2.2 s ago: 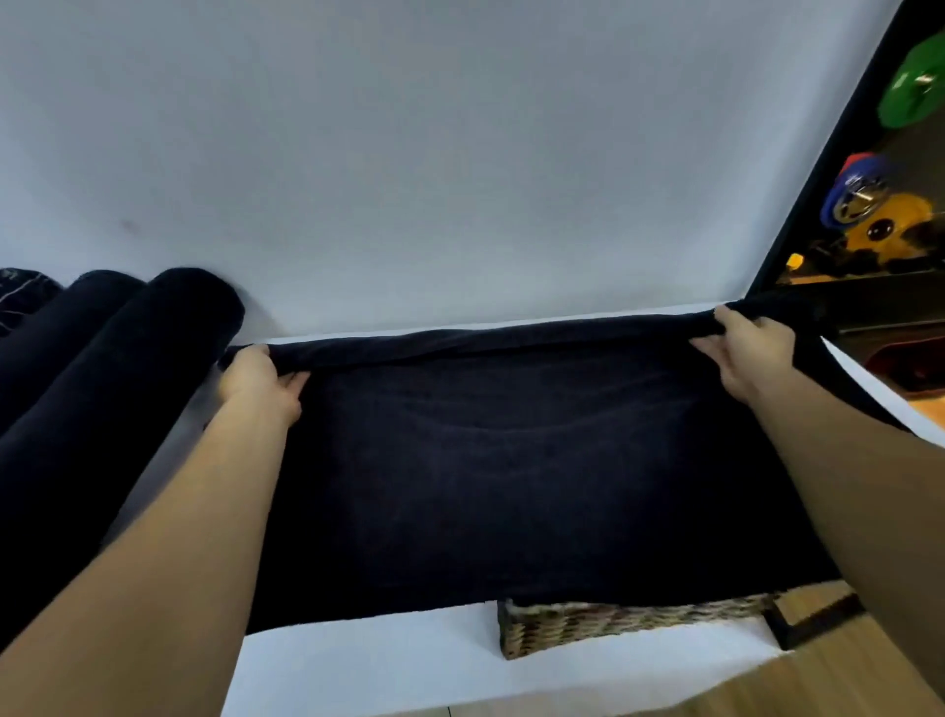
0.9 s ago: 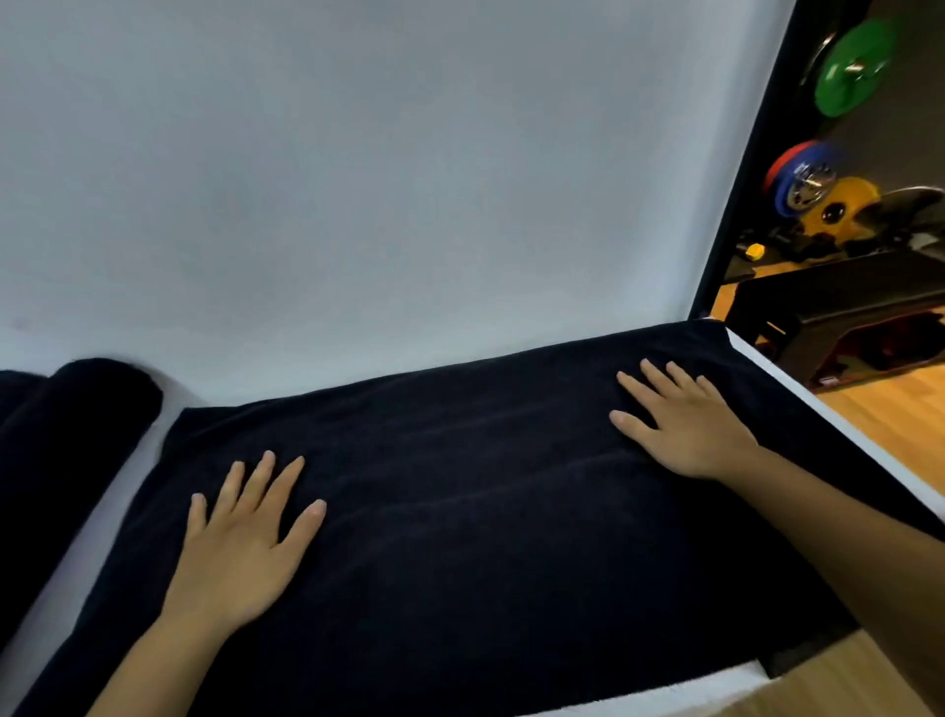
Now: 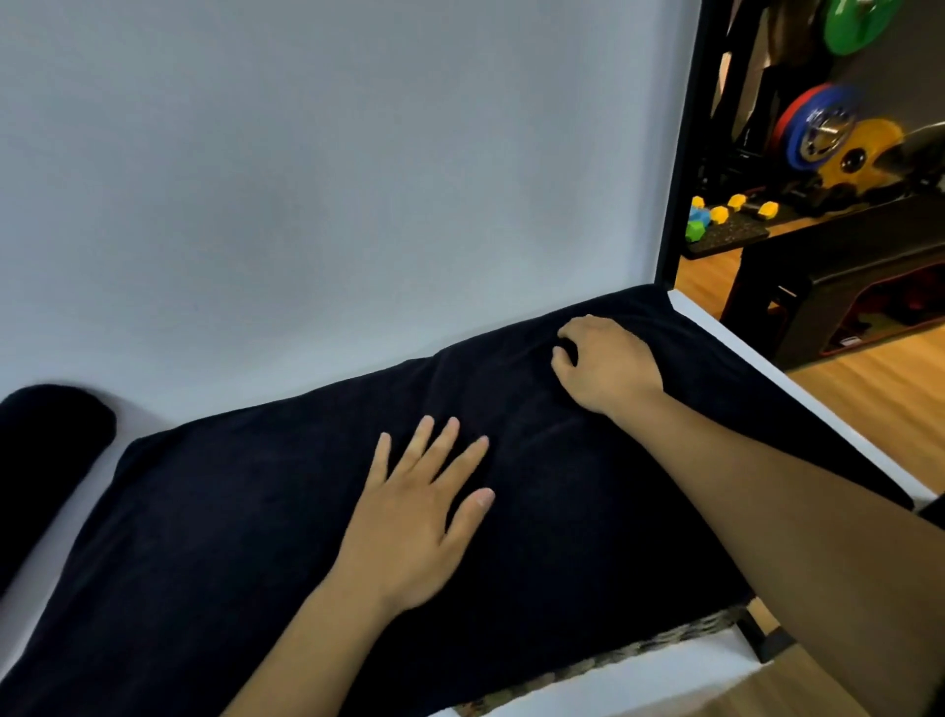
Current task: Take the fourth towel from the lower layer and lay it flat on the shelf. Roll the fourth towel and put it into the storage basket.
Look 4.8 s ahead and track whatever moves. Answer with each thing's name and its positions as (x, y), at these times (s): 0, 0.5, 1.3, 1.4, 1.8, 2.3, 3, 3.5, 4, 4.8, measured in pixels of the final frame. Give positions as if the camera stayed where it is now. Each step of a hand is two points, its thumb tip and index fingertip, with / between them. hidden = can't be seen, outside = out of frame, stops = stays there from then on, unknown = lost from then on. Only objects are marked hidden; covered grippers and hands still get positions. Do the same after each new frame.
dark navy towel: (465, 540) (490, 514) (575, 500) (583, 502) (598, 493) (592, 483) (565, 473) (563, 471) (553, 460) (531, 466)
left hand: (480, 484)/(473, 426) (566, 364)/(566, 335) (655, 296)/(646, 293) (653, 297)/(647, 289) (639, 302)/(654, 301) (638, 293)/(651, 291) (616, 298)/(627, 301) (628, 290)/(664, 296) (622, 303)/(630, 306) (587, 317)/(606, 311)
right hand: (558, 341)/(562, 326) (553, 415)/(548, 397) (796, 506)/(817, 489) (834, 512)/(853, 507) (840, 522)/(869, 533) (882, 526)/(895, 514) (887, 545)/(867, 536) (832, 490)/(863, 450) (825, 491)/(844, 487) (769, 468)/(799, 513)

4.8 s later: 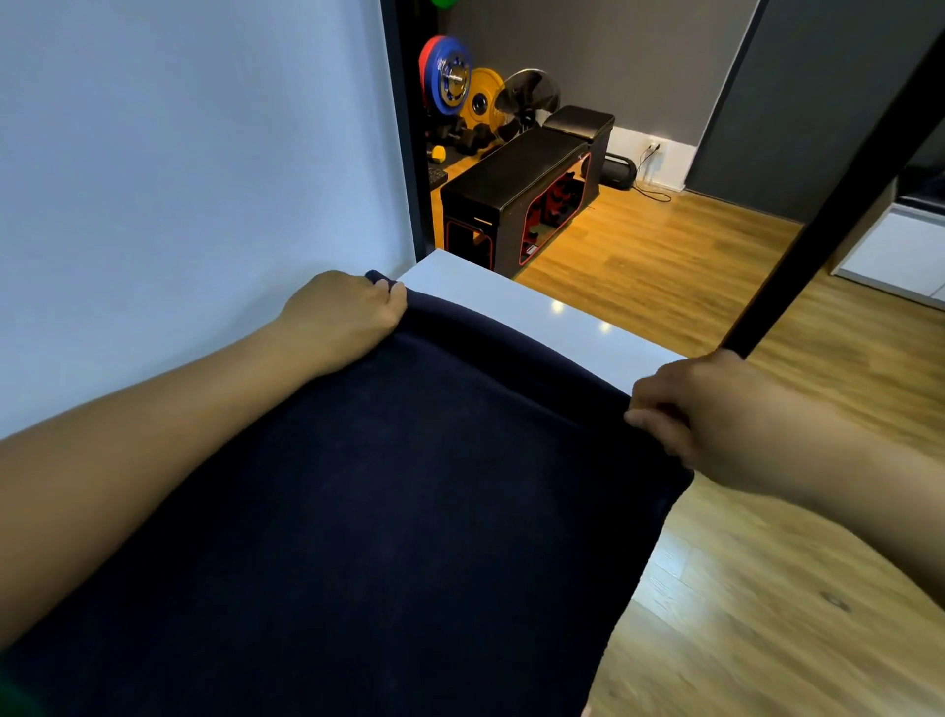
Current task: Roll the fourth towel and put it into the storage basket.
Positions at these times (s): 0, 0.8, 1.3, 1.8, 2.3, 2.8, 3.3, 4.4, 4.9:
dark navy towel: (391, 525) (408, 518) (384, 538) (396, 525) (420, 513) (403, 517) (420, 508) (396, 522) (412, 512)
left hand: (364, 311)/(383, 296) (397, 286)/(414, 285) (376, 324)/(401, 294) (410, 319)/(415, 322) (405, 307)/(415, 315) (418, 337)/(408, 325) (439, 313)/(461, 314) (401, 321)/(427, 318) (387, 310)/(414, 305)
right hand: (624, 409)/(654, 435) (614, 411)/(636, 397) (658, 441)/(628, 444) (558, 397)/(613, 406) (570, 382)/(596, 371) (583, 418)/(589, 447) (555, 407)/(570, 393) (536, 434)/(567, 453) (539, 414)/(564, 376)

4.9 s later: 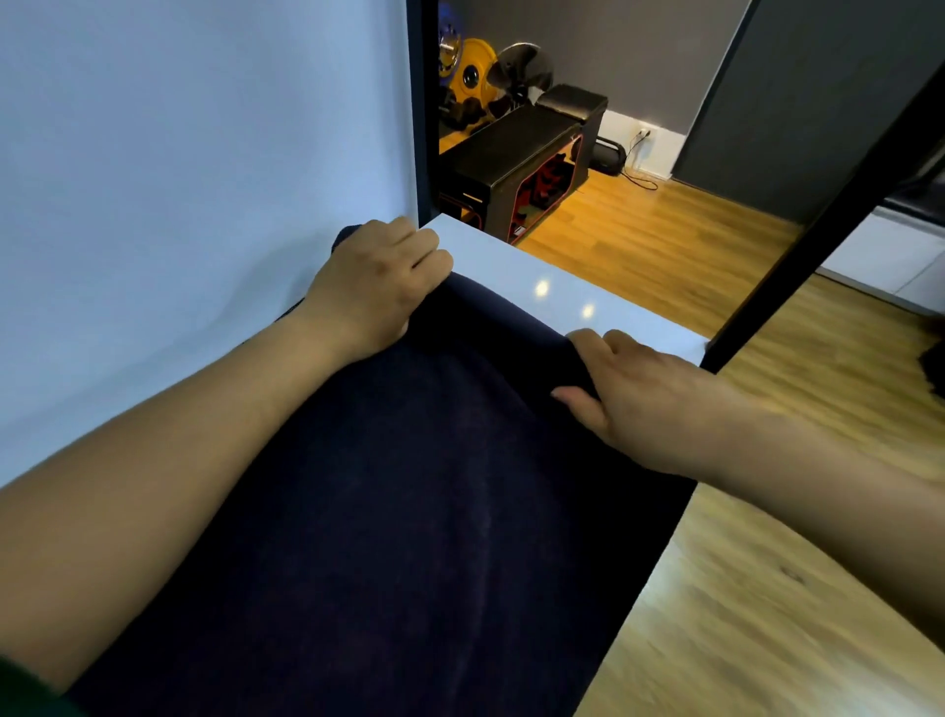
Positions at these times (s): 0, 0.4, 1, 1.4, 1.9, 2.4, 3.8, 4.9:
dark navy towel: (421, 480) (432, 463) (424, 466) (465, 433) (475, 423) (468, 431) (467, 419) (437, 443)
left hand: (396, 272)/(425, 268) (415, 299)/(440, 265) (419, 327)/(468, 282) (451, 294)/(492, 274) (545, 318)/(543, 291) (510, 343)/(524, 291) (483, 300)/(525, 247) (473, 326)/(485, 268)
right hand: (555, 384)/(578, 347) (572, 384)/(594, 330) (519, 423)/(532, 354) (547, 356)/(582, 331) (550, 358)/(584, 319) (510, 396)/(557, 303) (567, 331)/(575, 267) (490, 467)/(523, 382)

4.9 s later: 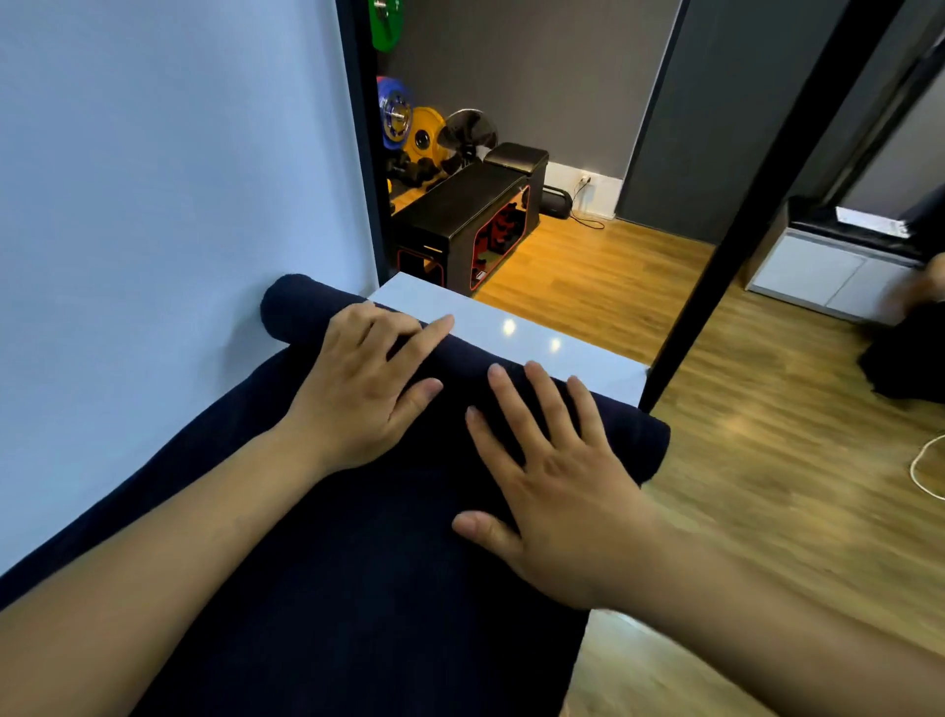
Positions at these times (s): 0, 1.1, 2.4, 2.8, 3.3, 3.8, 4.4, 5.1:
dark navy towel: (406, 488) (428, 451) (445, 434) (429, 448) (436, 453) (462, 419) (427, 460) (457, 412)
left hand: (432, 374)/(438, 320) (472, 338)/(478, 291) (471, 309)/(475, 276) (445, 342)/(451, 288) (438, 336)/(437, 305) (478, 302)/(476, 276) (442, 352)/(438, 311) (473, 309)/(482, 261)
right hand: (456, 504)/(483, 421) (481, 378)/(515, 303) (485, 353)/(508, 292) (463, 411)/(494, 324) (462, 355)/(482, 296) (490, 344)/(513, 291) (448, 435)/(455, 333) (493, 349)/(513, 279)

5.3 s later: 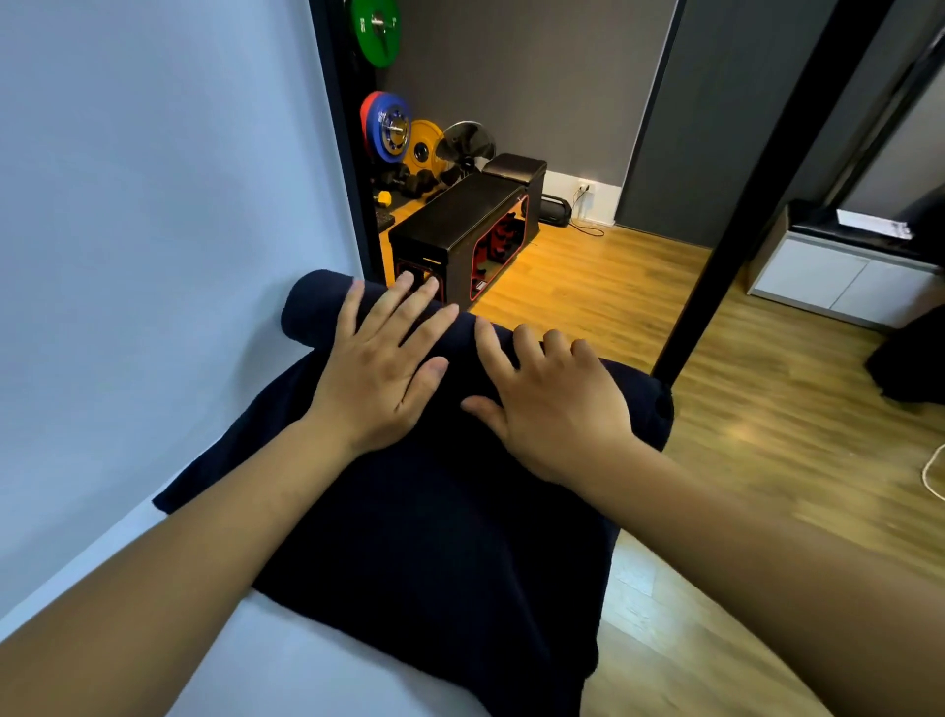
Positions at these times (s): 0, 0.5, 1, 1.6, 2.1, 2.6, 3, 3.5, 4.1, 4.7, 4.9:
dark navy towel: (443, 444) (441, 454) (454, 427) (431, 440) (453, 401) (427, 414) (441, 416) (459, 381) (446, 390) (438, 412) (423, 426)
left hand: (437, 350)/(445, 300) (423, 341)/(420, 318) (449, 336)/(448, 295) (401, 358)/(397, 323) (422, 326)/(419, 290) (414, 365)/(412, 320) (417, 340)/(421, 312) (423, 302)/(435, 276) (423, 304)/(438, 310) (391, 352)/(409, 318) (399, 410)/(399, 347)
right hand: (464, 400)/(489, 318) (458, 425)/(459, 333) (473, 378)/(473, 290) (446, 460)/(450, 340) (464, 396)/(472, 304) (433, 459)/(434, 354) (439, 415)/(458, 350) (450, 382)/(489, 334) (432, 404)/(464, 338) (419, 448)/(452, 371) (437, 491)/(439, 389)

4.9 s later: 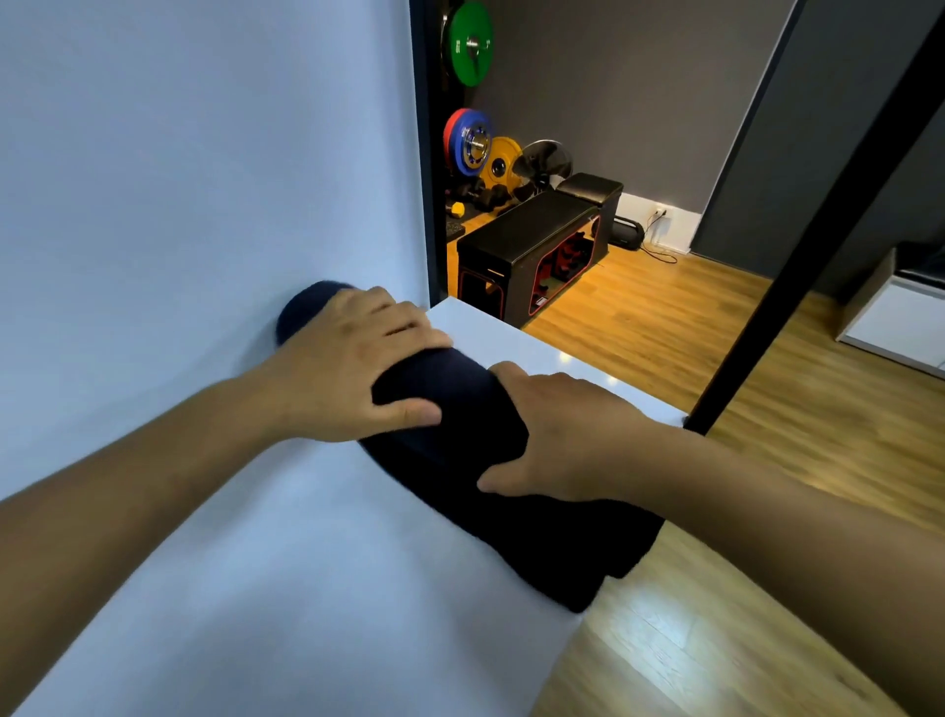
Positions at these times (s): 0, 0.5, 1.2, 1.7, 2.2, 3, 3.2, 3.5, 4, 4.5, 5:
dark navy towel: (465, 421) (431, 452) (496, 612) outside hidden hidden hidden hidden hidden hidden hidden
left hand: (445, 403)/(453, 346) (448, 476)/(454, 424) outside/(502, 549) outside unknown
right hand: (470, 482)/(484, 389) (494, 474)/(461, 385) (571, 596)/(535, 542) outside unknown

